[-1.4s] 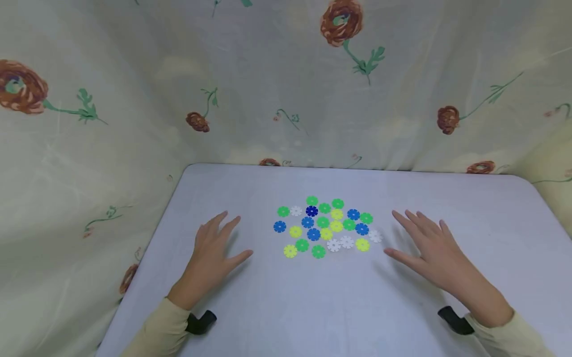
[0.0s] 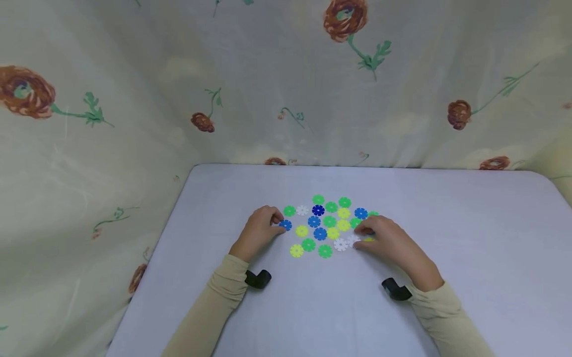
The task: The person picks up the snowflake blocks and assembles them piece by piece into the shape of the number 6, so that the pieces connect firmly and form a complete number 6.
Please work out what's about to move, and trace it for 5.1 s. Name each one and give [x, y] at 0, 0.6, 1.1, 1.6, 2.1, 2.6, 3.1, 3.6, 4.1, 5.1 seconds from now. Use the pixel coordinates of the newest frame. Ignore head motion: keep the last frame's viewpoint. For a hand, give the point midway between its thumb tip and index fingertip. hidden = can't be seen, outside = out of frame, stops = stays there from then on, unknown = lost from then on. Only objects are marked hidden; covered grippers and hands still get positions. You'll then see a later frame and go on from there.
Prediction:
blue snowflake block: [286, 225] [289, 226] [288, 227] [286, 225] [298, 227] [308, 233] [313, 234] [317, 235] stops
white snowflake block: [353, 241] [354, 241] [354, 240] [356, 240] [349, 236] [339, 234] [332, 236] [328, 235] stops
left hand: [291, 223] [295, 223] [294, 225] [292, 222] [302, 223] [311, 227] [314, 228] [317, 230] stops
right hand: [357, 236] [357, 237] [357, 238] [358, 238] [353, 233] [344, 231] [339, 233] [338, 235] stops

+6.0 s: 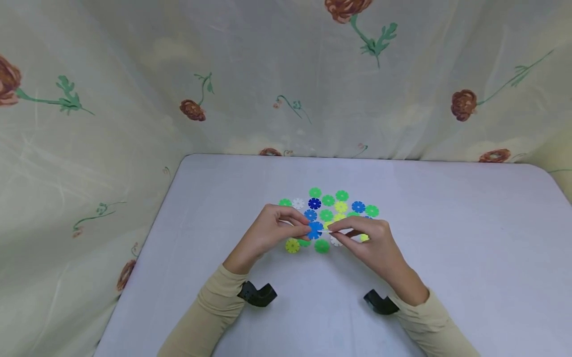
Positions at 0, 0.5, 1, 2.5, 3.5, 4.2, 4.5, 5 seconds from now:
yellow snowflake block: [365, 238] [365, 238] [365, 238] [367, 238] [366, 239] [355, 233] [349, 229] [343, 229]
right hand: [334, 231] [334, 231] [337, 230] [364, 234] [365, 235] [358, 228] [354, 222] [350, 223]

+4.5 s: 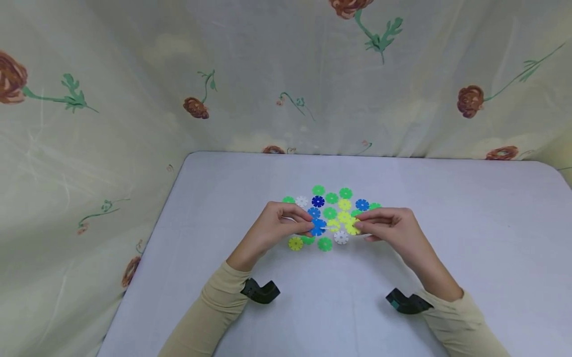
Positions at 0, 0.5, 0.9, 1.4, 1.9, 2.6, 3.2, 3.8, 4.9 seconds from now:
yellow snowflake block: [352, 227] [347, 227] [345, 228] [344, 229] [343, 230] [341, 231] [341, 230] [339, 231] [336, 232]
right hand: [358, 220] [354, 221] [352, 223] [352, 222] [349, 224] [348, 225] stops

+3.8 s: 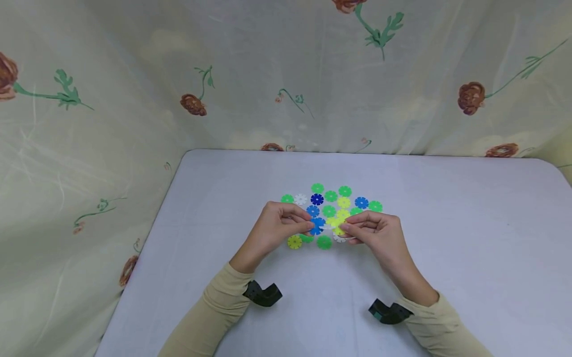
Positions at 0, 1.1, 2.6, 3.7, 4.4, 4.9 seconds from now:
blue snowflake block: [317, 227] [312, 224] [315, 209] [313, 209] [308, 203] [306, 202]
white snowflake block: [327, 228] [324, 227] [324, 218] [321, 218] [315, 212] [313, 210]
yellow snowflake block: [339, 229] [335, 230] [332, 228] [328, 229] [321, 224] [320, 221]
left hand: [317, 222] [315, 216] [314, 210] [328, 228] [323, 222] [321, 220]

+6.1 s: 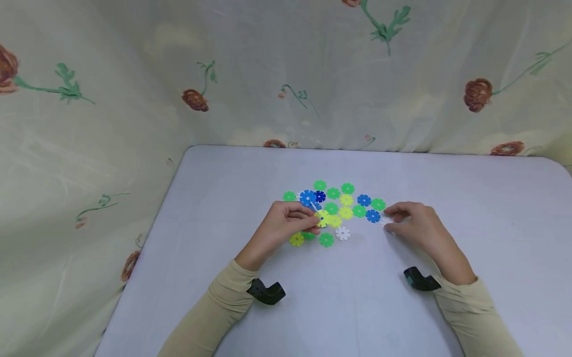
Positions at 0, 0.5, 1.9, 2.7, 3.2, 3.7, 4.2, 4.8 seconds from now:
white snowflake block: [388, 221] [388, 223] [366, 228] [346, 226] [339, 226] [338, 226] [338, 229] [334, 232]
right hand: [384, 217] [385, 220] [368, 221] [354, 223] [349, 227] [347, 228] [344, 229] [344, 233]

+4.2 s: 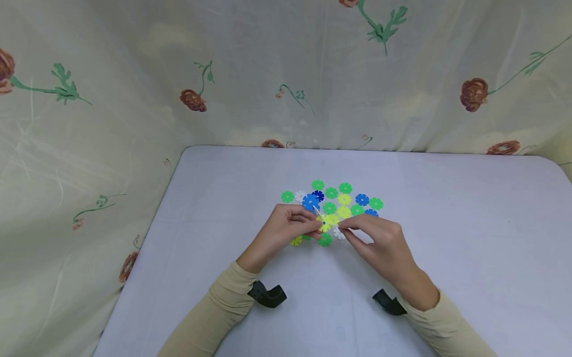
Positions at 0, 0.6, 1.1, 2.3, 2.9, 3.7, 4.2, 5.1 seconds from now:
blue snowflake block: [310, 202] [308, 205] [305, 207] [305, 205] [303, 203] [305, 207] [311, 198] [310, 191]

